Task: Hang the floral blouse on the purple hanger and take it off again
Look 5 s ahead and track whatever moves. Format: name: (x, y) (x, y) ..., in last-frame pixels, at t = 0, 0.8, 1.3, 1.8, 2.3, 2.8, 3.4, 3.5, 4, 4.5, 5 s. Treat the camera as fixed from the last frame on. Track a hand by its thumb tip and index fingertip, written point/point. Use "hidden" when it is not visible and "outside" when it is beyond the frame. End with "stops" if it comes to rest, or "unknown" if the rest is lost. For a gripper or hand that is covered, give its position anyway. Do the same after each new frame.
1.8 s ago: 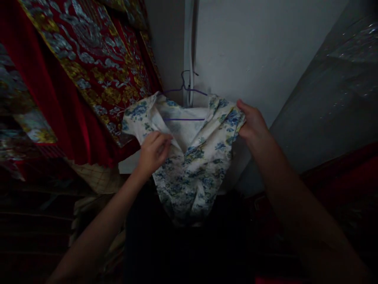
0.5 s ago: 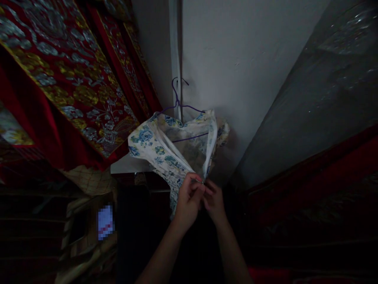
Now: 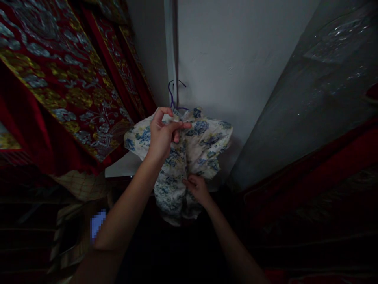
floral blouse: (182, 159) (183, 158) (177, 159) (175, 158) (171, 156) (176, 157) (173, 157) (173, 156) (173, 157) (175, 157) (177, 159)
left hand: (182, 123)/(169, 116) (178, 131)/(171, 124) (185, 139)/(179, 134) (176, 135)/(179, 132) (172, 145)/(165, 136) (181, 160)/(180, 163) (185, 170)/(183, 172) (186, 168)/(183, 171) (172, 120)/(174, 121) (178, 154)/(180, 147) (181, 156)/(180, 158)
right hand: (183, 180)/(190, 186) (188, 194)/(193, 201) (180, 136)/(180, 144) (181, 137)/(179, 143) (176, 146)/(176, 154) (177, 121)/(176, 126) (177, 143)/(178, 151) (178, 142)/(179, 151) (177, 145)/(179, 153) (178, 145)/(179, 154) (177, 113)/(177, 118)

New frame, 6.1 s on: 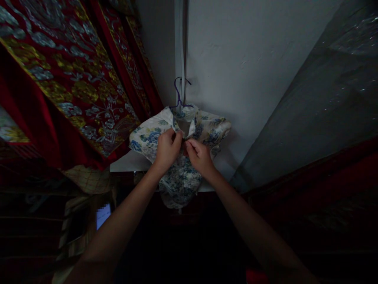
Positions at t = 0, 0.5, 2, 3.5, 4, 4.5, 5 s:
floral blouse: (181, 155) (181, 154) (183, 156) (176, 156) (190, 179) (182, 196) (182, 196)
left hand: (180, 131)/(179, 141) (171, 128)/(172, 135) (183, 141)/(185, 136) (128, 144)/(132, 148) (159, 169)/(160, 173) (176, 173)/(180, 173) (181, 183)/(184, 176)
right hand: (185, 143)/(185, 152) (186, 141)/(187, 152) (183, 133)/(186, 140) (180, 154)/(182, 162) (199, 175)/(200, 183) (188, 172)/(176, 175) (183, 179)/(180, 176)

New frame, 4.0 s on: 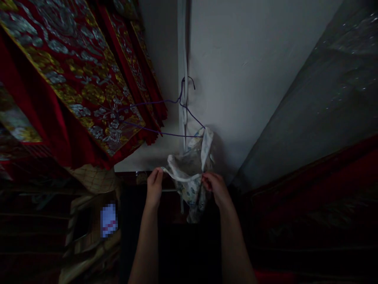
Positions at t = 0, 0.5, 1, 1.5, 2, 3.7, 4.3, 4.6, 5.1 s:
floral blouse: (194, 177) (187, 193) (186, 194) (190, 177) (180, 172) (184, 159) (182, 199) (141, 210) (185, 159)
purple hanger: (176, 115) (176, 115) (176, 115) (176, 115) (176, 115) (180, 107) (159, 143) (172, 149) (190, 105)
left hand: (164, 168)/(165, 171) (181, 171)/(184, 171) (185, 182)/(188, 175) (165, 189)/(165, 189) (149, 172)/(147, 174) (153, 117)/(151, 117) (171, 117)/(177, 123) (196, 131)/(201, 121) (162, 157)/(164, 155)
right hand: (203, 174)/(203, 181) (192, 171)/(180, 174) (187, 177)/(184, 174) (210, 143)/(209, 144) (192, 139)/(198, 145) (239, 114)/(228, 116) (187, 158)/(186, 132) (187, 156)/(197, 127) (207, 135)/(220, 106)

